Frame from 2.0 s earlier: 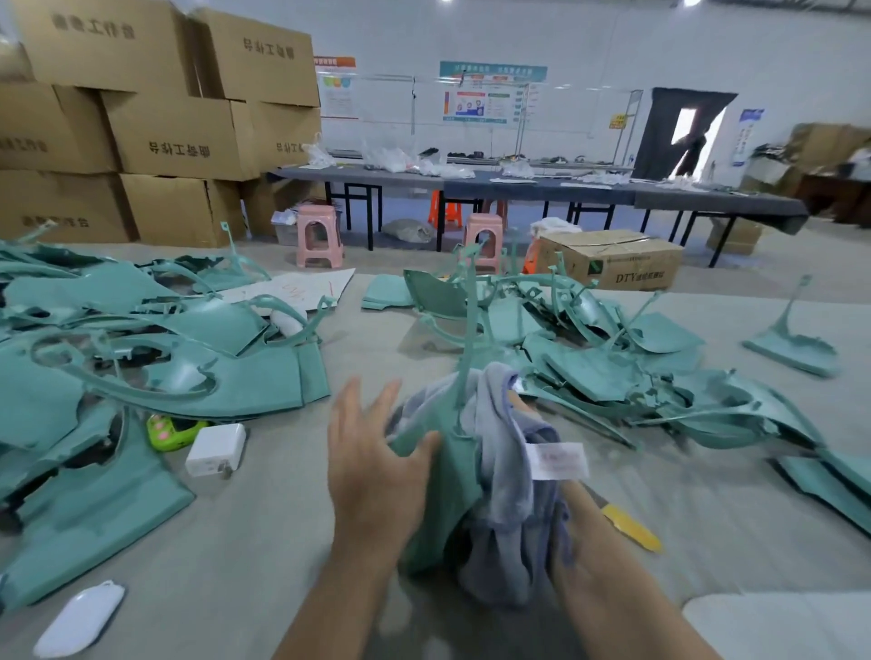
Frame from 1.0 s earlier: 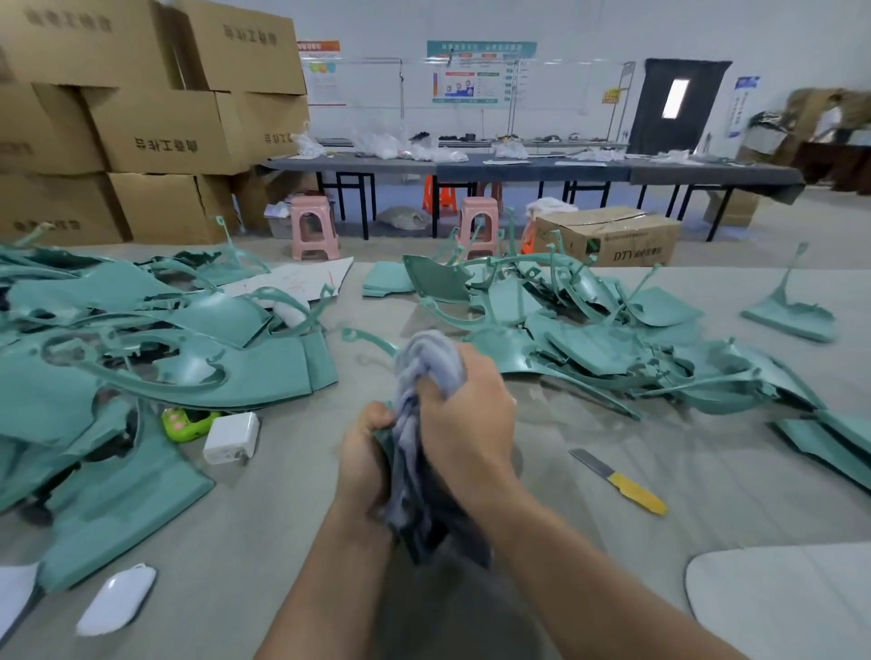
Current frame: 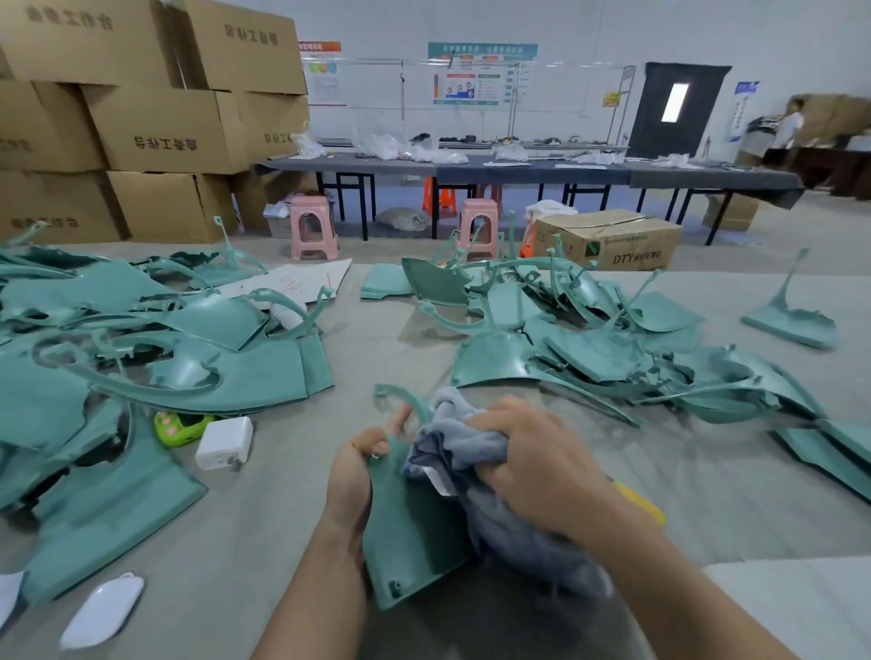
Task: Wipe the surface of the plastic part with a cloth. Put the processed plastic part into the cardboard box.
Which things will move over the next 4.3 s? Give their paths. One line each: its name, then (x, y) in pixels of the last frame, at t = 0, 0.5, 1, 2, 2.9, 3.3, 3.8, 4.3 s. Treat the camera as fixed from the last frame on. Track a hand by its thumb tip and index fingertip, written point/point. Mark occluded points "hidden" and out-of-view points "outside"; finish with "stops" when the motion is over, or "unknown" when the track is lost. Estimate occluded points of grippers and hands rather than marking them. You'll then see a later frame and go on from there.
teal plastic part with long thin arm: (408, 524) (411, 528) (376, 491) outside hidden hidden hidden hidden
gray-blue cloth: (483, 497) (483, 471) (481, 490) (447, 434) stops
left hand: (395, 446)/(437, 394) (407, 454)/(447, 433) (376, 443)/(390, 374) (679, 547)/(659, 504) unknown
right hand: (480, 462)/(471, 451) (455, 395)/(456, 397) (450, 598)/(444, 562) (734, 647)/(706, 612) unknown

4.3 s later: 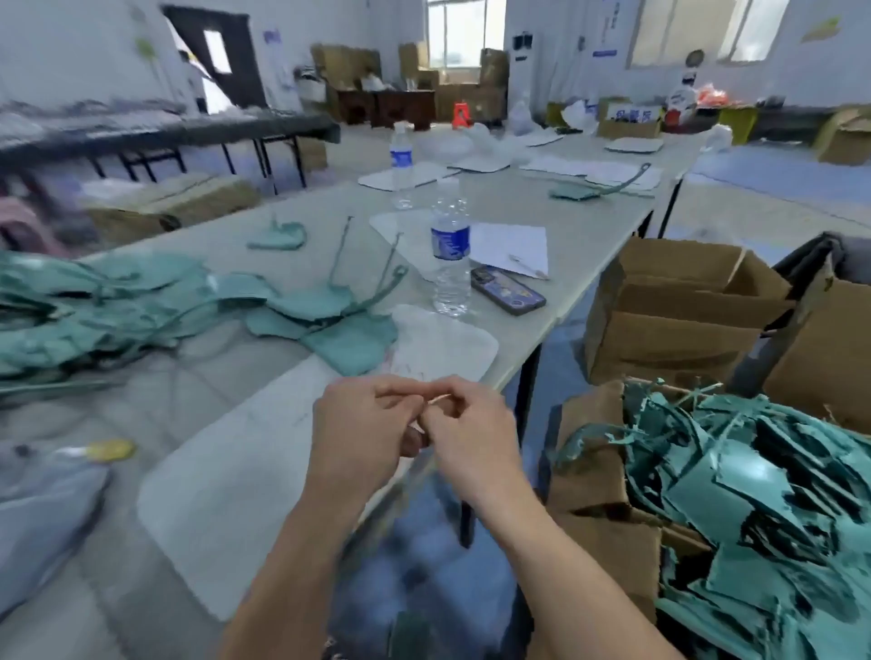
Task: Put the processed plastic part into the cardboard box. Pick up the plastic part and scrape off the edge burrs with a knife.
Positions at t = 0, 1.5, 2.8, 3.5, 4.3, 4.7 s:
yellow-handled knife: (93, 452) hidden (36, 408) (33, 390) outside outside
left hand: (414, 407)/(435, 396) outside outside outside outside outside
right hand: (430, 412)/(411, 403) outside (50, 409)/(46, 417) (28, 407)/(13, 410) outside outside

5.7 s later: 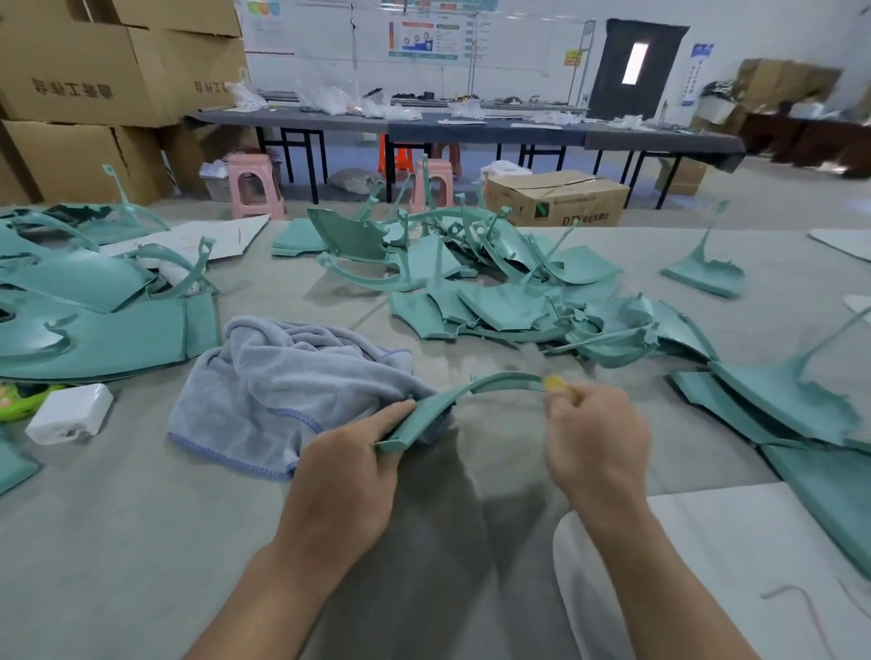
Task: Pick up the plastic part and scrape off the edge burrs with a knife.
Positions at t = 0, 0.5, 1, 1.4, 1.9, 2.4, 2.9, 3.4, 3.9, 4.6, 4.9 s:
teal plastic part with long thin arm: (429, 412) (413, 391) (400, 380) (407, 381) (418, 401) (413, 405) (414, 407) (414, 408) (409, 408) (372, 428) (386, 446)
yellow-handled knife: (554, 385) (453, 380) (470, 368) (494, 363) (555, 386) (543, 376) (568, 396) (581, 383) (569, 401) (500, 386) (479, 410)
left hand: (403, 433)/(419, 396) (386, 418)/(387, 364) (372, 413)/(396, 423) (373, 421)/(387, 440) (383, 421)/(404, 400) (383, 431)/(403, 398) (385, 427)/(407, 398) (364, 439)/(389, 395) (374, 425)/(391, 392) (353, 420)/(363, 419) (370, 433)/(373, 430)
right hand: (563, 387)/(554, 420) (457, 396)/(472, 437) (479, 380)/(501, 425) (501, 379)/(515, 413) (556, 386)/(568, 433) (543, 392)/(544, 422) (571, 395)/(586, 440) (588, 414)/(600, 431) (572, 409)/(570, 439) (500, 399)/(521, 435) (490, 414)/(509, 442)

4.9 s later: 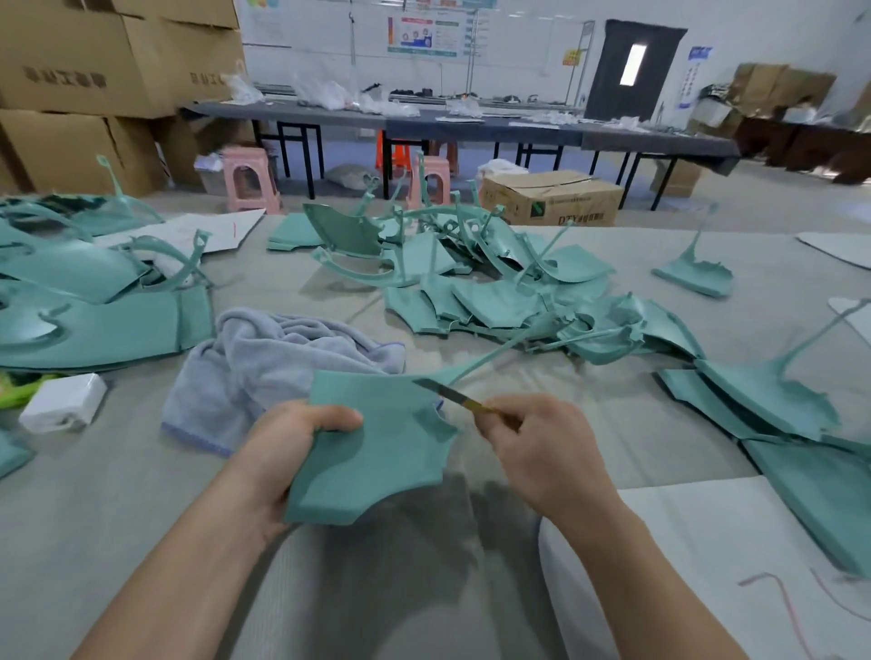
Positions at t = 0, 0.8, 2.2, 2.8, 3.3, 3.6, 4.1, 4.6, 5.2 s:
teal plastic part with long thin arm: (378, 438) (373, 452) (374, 451) (377, 451) (374, 454) (373, 454) (377, 452) (376, 441) (358, 398)
yellow-handled knife: (470, 404) (546, 382) (451, 430) (482, 443) (482, 428) (484, 447) (488, 454) (486, 454) (415, 437)
left hand: (363, 425)/(365, 422) (355, 441)/(358, 433) (359, 439)/(362, 431) (355, 406)/(362, 429) (359, 412)/(365, 430) (357, 412)/(364, 433) (353, 413)/(361, 431) (349, 408)/(360, 422) (328, 391)/(341, 398)
right hand: (481, 408)/(499, 436) (556, 391)/(556, 419) (459, 441)/(481, 465) (490, 455)/(486, 465) (488, 443)/(485, 454) (490, 456)/(484, 466) (498, 466)/(493, 478) (495, 468)/(491, 478) (415, 454)/(426, 482)

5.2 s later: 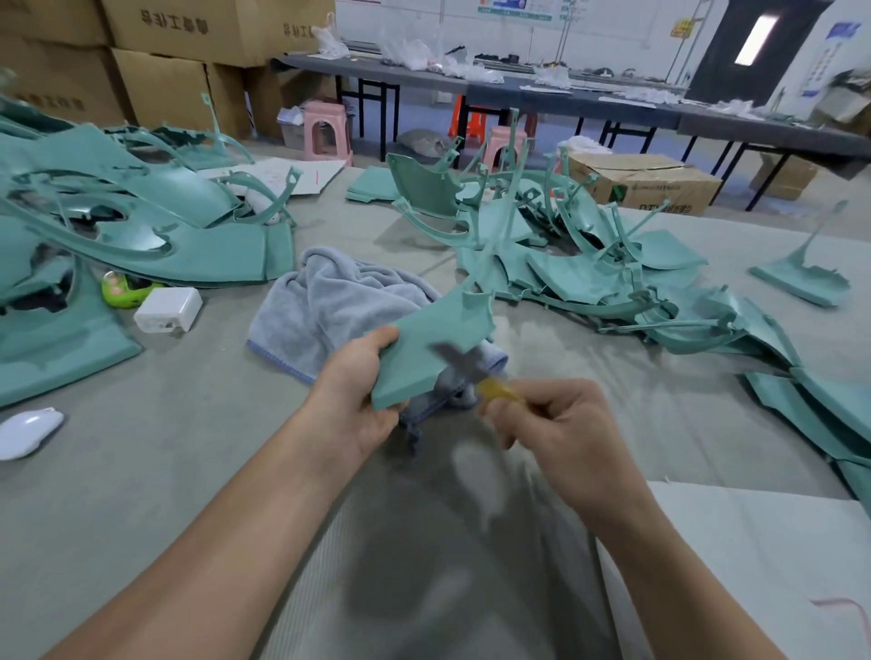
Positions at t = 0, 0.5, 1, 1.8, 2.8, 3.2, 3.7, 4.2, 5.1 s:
teal plastic part with long thin arm: (429, 343) (426, 336) (508, 355) (436, 345) (433, 344) (423, 343) (437, 345) (436, 348) (437, 328)
yellow-handled knife: (487, 385) (530, 348) (567, 333) (526, 367) (515, 366) (511, 368) (519, 354) (512, 358) (579, 333)
left hand: (401, 332)/(414, 340) (389, 317)/(406, 321) (445, 364)/(448, 329) (425, 343)/(425, 307) (424, 332)/(442, 342) (414, 331)/(427, 338) (422, 335)/(434, 343) (418, 336)/(432, 340) (399, 326)/(400, 333)
right hand: (485, 401)/(492, 430) (521, 367)/(518, 396) (555, 348)/(545, 357) (541, 374)/(529, 416) (520, 370)/(534, 421) (520, 367)/(526, 422) (533, 355)/(527, 404) (526, 361)/(520, 408) (586, 337)/(554, 371)

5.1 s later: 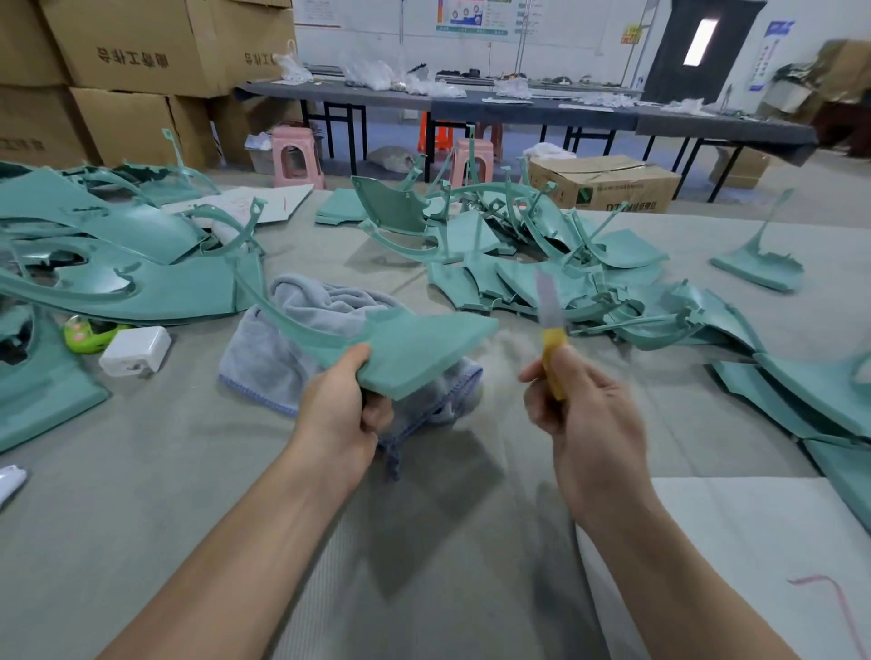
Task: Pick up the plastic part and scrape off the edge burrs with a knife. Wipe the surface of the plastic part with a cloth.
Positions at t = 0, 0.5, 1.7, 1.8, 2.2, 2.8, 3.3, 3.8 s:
gray-blue cloth: (313, 347) (313, 347) (313, 347) (313, 347) (313, 347) (297, 327) (254, 382) (272, 342)
teal plastic part with long thin arm: (408, 347) (406, 345) (434, 396) (462, 365) (387, 327) (220, 272) (271, 298) (270, 318)
yellow-handled knife: (553, 337) (492, 354) (572, 412) stops
left hand: (371, 348)/(372, 356) (381, 355)/(376, 364) (398, 351)/(417, 368) (387, 331)/(427, 351) (397, 356)/(393, 334) (233, 327)/(193, 257) (293, 337)/(293, 334) (287, 352)/(303, 325)
right hand: (552, 345)/(523, 381) (502, 360)/(492, 404) (467, 397)/(452, 379) (485, 383)/(475, 367) (463, 395)/(459, 393) (328, 333)/(321, 314) (282, 349)/(278, 335) (311, 272)/(315, 283)

